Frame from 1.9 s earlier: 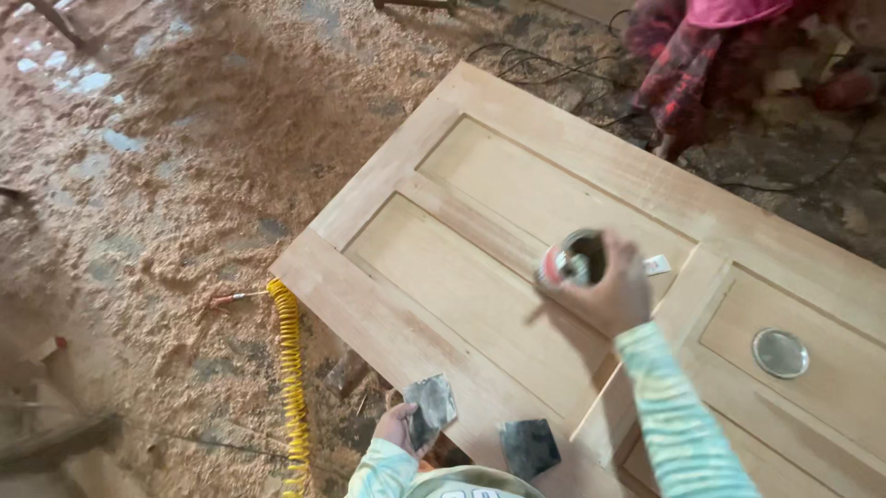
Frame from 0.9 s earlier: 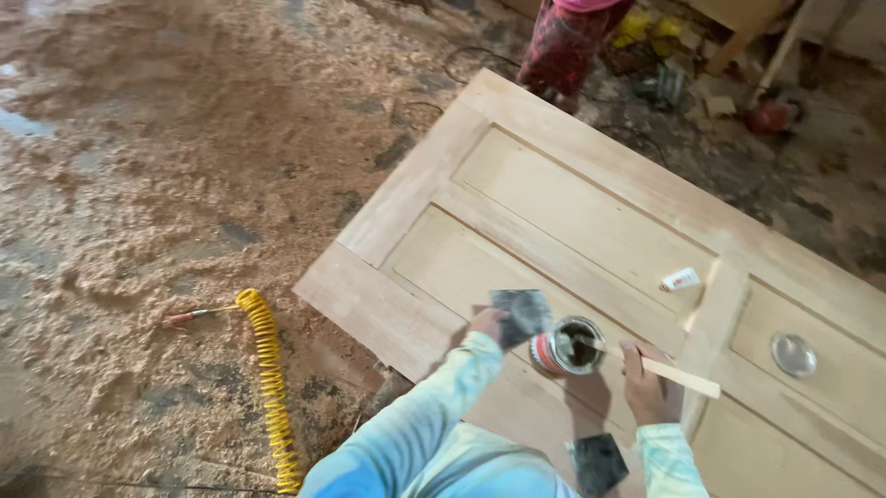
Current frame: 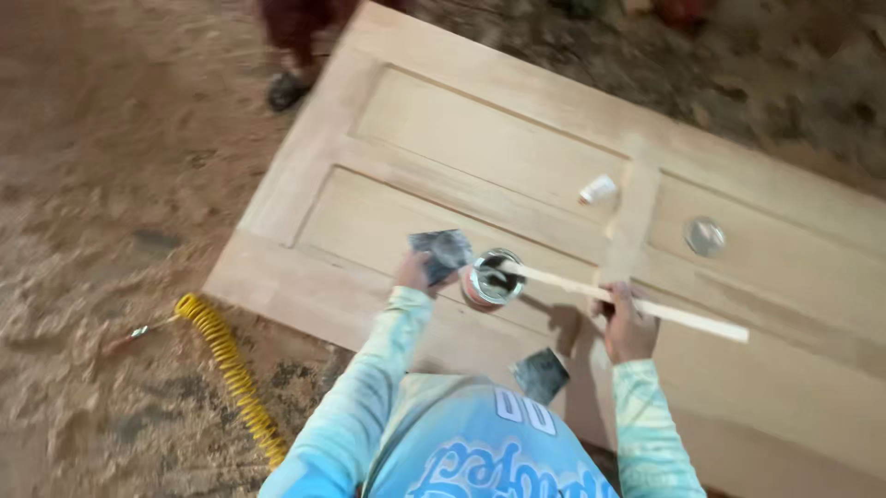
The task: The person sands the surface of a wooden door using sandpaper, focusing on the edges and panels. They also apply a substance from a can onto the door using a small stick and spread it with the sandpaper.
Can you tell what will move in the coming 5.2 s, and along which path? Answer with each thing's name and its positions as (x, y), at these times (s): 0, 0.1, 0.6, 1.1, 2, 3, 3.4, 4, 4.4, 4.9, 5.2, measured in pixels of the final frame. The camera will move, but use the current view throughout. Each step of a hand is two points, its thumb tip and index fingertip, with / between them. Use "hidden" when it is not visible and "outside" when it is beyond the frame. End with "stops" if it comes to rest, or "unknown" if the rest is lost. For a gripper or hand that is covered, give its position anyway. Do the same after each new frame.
open metal can of filler: (491, 279) (491, 279) (491, 279) (491, 279) (491, 279) (354, 289) (363, 284) stops
long wooden stirring stick: (623, 300) (633, 306) (636, 315) (633, 336) (636, 328) (375, 252) (398, 231) stops
mottled gray square scraper: (442, 255) (440, 260) (475, 269) (482, 270) (450, 280) (401, 370) (431, 348) (432, 331) stops
dark square scraper: (540, 375) (540, 375) (540, 375) (540, 375) (540, 375) (540, 375) (540, 375) (540, 375) (534, 375) (572, 428) outside
small white and red tube: (598, 190) (598, 190) (598, 190) (598, 190) (598, 190) (598, 190) (607, 183) (502, 329) (462, 378) (498, 386) (527, 415)
left hand: (429, 254)/(434, 243) (426, 260)/(433, 248) (457, 263)/(467, 252) (463, 264)/(477, 251) (435, 277)/(446, 265) (388, 360)/(396, 352) (419, 346)/(423, 338) (477, 345)/(472, 322) (462, 384)/(462, 369) (492, 393)/(501, 382) (520, 410)/(539, 409)
right hand: (623, 287)/(610, 291) (632, 294)/(615, 297) (649, 300)/(622, 303) (628, 331)/(603, 320) (641, 315)/(610, 320) (362, 325)/(369, 251) (568, 205)/(563, 195) (513, 319)/(505, 306) (540, 382)/(543, 346) (584, 426)/(582, 420) outside/(543, 490)

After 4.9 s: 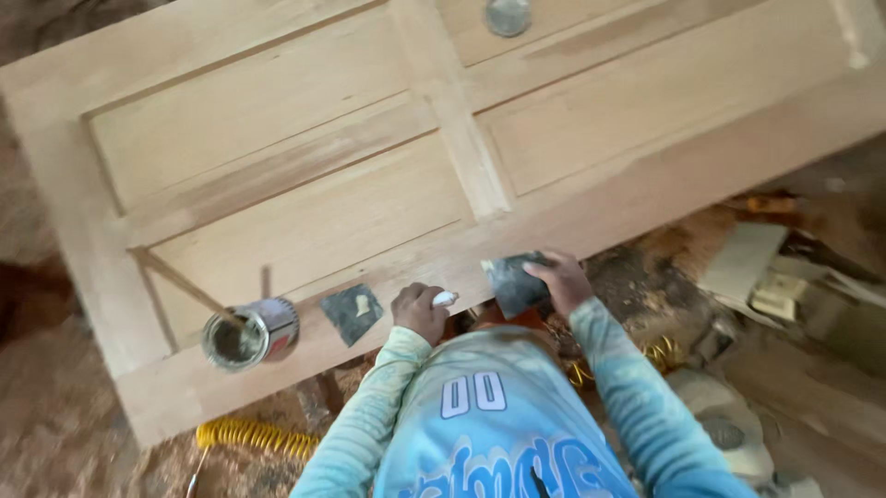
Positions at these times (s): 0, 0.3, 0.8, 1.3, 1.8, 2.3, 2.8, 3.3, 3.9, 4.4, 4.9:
dark square scraper: (516, 281) (532, 362) (504, 346) (493, 349) (490, 346) (488, 349) (488, 350) (491, 351) (498, 353) (499, 358) (500, 362)
small white and red tube: (443, 299) (485, 302) (502, 308) (516, 310) (526, 300) hidden hidden hidden (526, 296) (517, 305) (518, 302)
left hand: (442, 308)/(443, 293) (474, 301)/(487, 286) (492, 263)/(501, 241) (495, 267)/(506, 242) (493, 266)/(503, 243) (490, 269)/(501, 244) (490, 270)/(500, 246) (492, 270)/(502, 245) (491, 270)/(503, 244) (494, 270)/(498, 250) (470, 302)/(490, 284)
right hand: (527, 268)/(525, 264) (552, 345)/(546, 336) (506, 337)/(505, 333) (497, 338)/(496, 335) (494, 339)/(489, 335) (491, 343)/(487, 336) (491, 345)/(487, 338) (496, 346)/(492, 338) (501, 346)/(499, 340) (503, 350)/(503, 346) (504, 352)/(501, 350)

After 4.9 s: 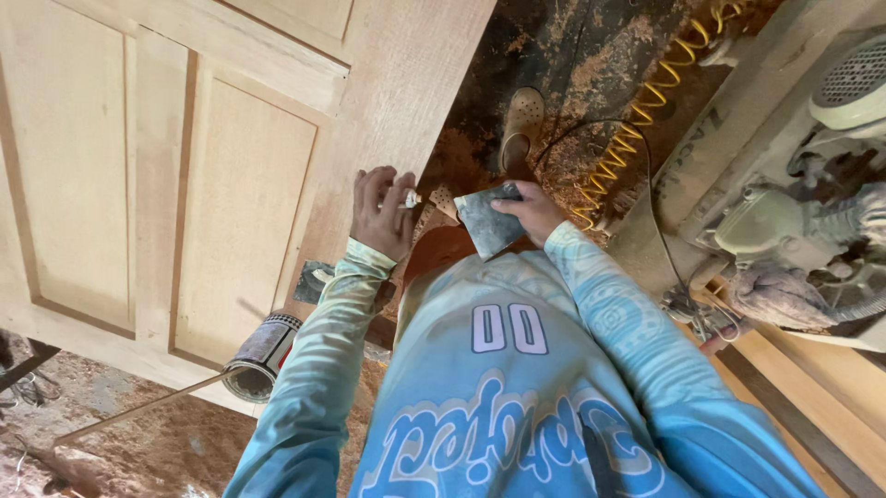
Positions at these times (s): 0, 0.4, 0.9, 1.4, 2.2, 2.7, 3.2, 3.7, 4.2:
dark square scraper: (491, 220) (471, 213) (464, 218) (467, 220) (468, 220) (467, 214) (516, 211) (510, 147) (395, 79)
small white and red tube: (411, 199) hidden hidden hidden hidden hidden (398, 206) (363, 186) (201, 281)
left hand: (400, 205)/(400, 173) (390, 133)/(366, 106) (390, 137)/(367, 108) (393, 139)/(368, 109) (393, 139)/(368, 110) (391, 135)/(369, 103) (370, 146)/(365, 125) (368, 184)/(358, 166) (249, 253)/(227, 264)
right hand: (494, 203)/(494, 200) (475, 199)/(471, 192) (469, 202)/(469, 196) (469, 206)/(466, 197) (471, 204)/(467, 194) (470, 197)/(469, 192) (523, 195)/(520, 180) (517, 125)/(505, 113) (401, 71)/(384, 61)

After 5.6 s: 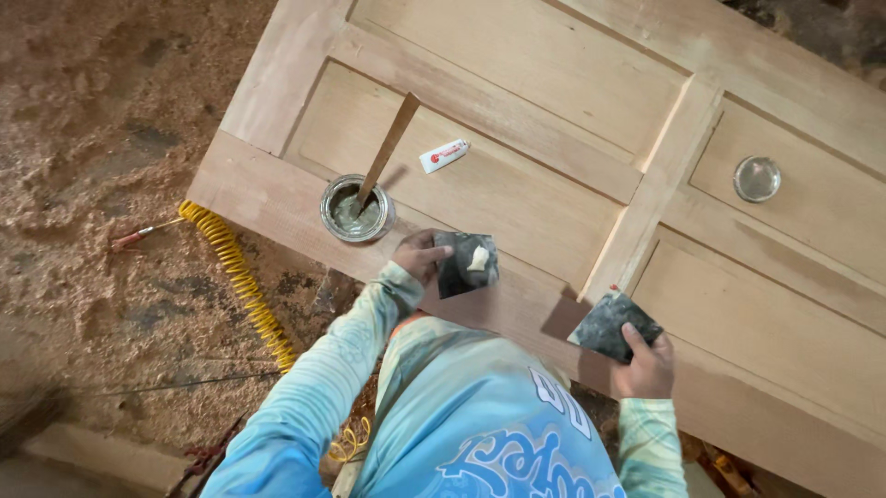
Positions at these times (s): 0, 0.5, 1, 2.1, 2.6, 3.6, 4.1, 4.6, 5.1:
mottled gray square scraper: (465, 263) (544, 293) (552, 307) (549, 348) (549, 332) (564, 352) (571, 376) (619, 359) (622, 363)
dark square scraper: (615, 326) (583, 310) (572, 315) (576, 369) (579, 331) (634, 358) hidden hidden hidden
left hand: (448, 250)/(453, 238) (529, 254)/(545, 264) (539, 270)/(542, 276) (551, 323)/(549, 326) (551, 304)/(549, 309) (550, 326)/(554, 323) (551, 348)/(557, 347) (599, 329)/(604, 328) (601, 333)/(608, 334)
right hand: (623, 326)/(622, 307) (619, 345)/(602, 319) (583, 363)/(582, 340) (583, 386)/(572, 364) (589, 356)/(575, 333) (654, 400)/(646, 388) (686, 425)/(681, 412) (737, 410)/(731, 397) (741, 417)/(730, 404)

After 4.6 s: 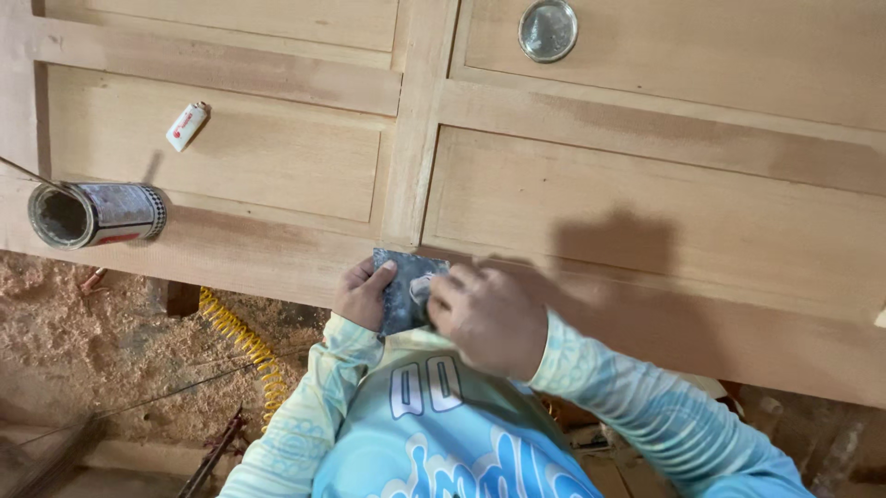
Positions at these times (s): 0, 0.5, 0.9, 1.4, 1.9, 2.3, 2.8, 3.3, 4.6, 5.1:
mottled gray square scraper: (410, 290) (407, 294) (402, 294) (399, 287) (415, 281) (420, 281) (401, 281) (381, 262) (360, 274) (361, 278)
dark square scraper: hidden hidden (421, 302) (410, 320) (426, 296) (439, 311) (478, 303) (406, 283) (415, 247) (396, 256)
left hand: (387, 263)/(397, 260) (382, 268)/(395, 267) (382, 266)/(395, 266) (376, 264)/(388, 261) (388, 258)/(403, 255) (393, 261)/(408, 266) (375, 257)/(391, 249) (357, 244)/(369, 237) (335, 264)/(344, 258) (336, 269)/(344, 263)
right hand: (455, 325)/(453, 311) (447, 334)/(438, 321) (441, 336)/(435, 327) (431, 346)/(425, 331) (459, 329)/(428, 307) (461, 349)/(435, 319) (475, 279)/(464, 276) (443, 289)/(418, 280) (432, 256)/(422, 245) (410, 271)/(398, 259)

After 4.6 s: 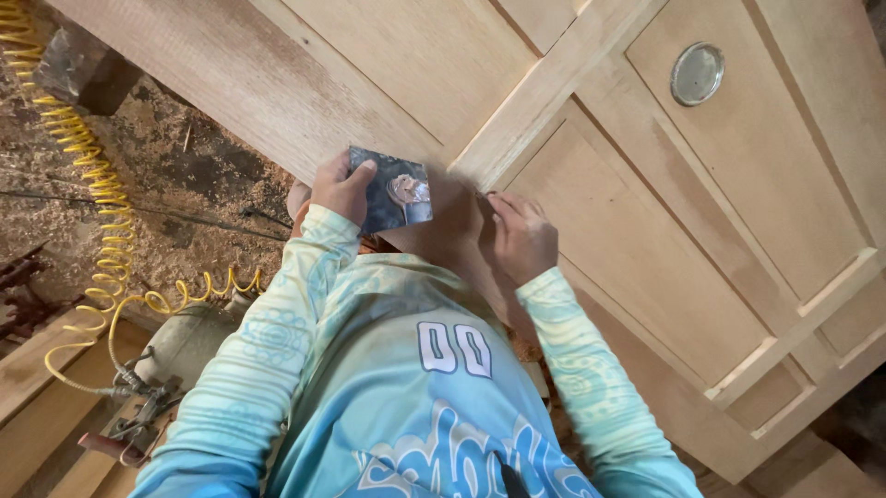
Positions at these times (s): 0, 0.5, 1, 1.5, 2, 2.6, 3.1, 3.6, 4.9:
mottled gray square scraper: (390, 191) (382, 194) (379, 199) (390, 204) (414, 189) (421, 145) (425, 139) (417, 127) (372, 150)
dark square scraper: (483, 201) (466, 201) (504, 205) (502, 212) (471, 165) (472, 150) (477, 132) (473, 158) (458, 154)
left hand: (371, 166)/(378, 164) (361, 169)/(367, 166) (360, 171)/(365, 168) (374, 178)/(374, 183) (391, 166)/(400, 168) (406, 118)/(413, 123) (415, 111)/(419, 117) (401, 100)/(406, 107) (350, 130)/(359, 129)
right hand: (497, 219)/(491, 202) (474, 224)/(467, 205) (516, 214)/(508, 204) (516, 212)/(504, 206) (505, 190)/(483, 167) (502, 148)/(474, 138) (513, 136)/(489, 122) (519, 150)/(485, 144) (476, 148)/(459, 157)

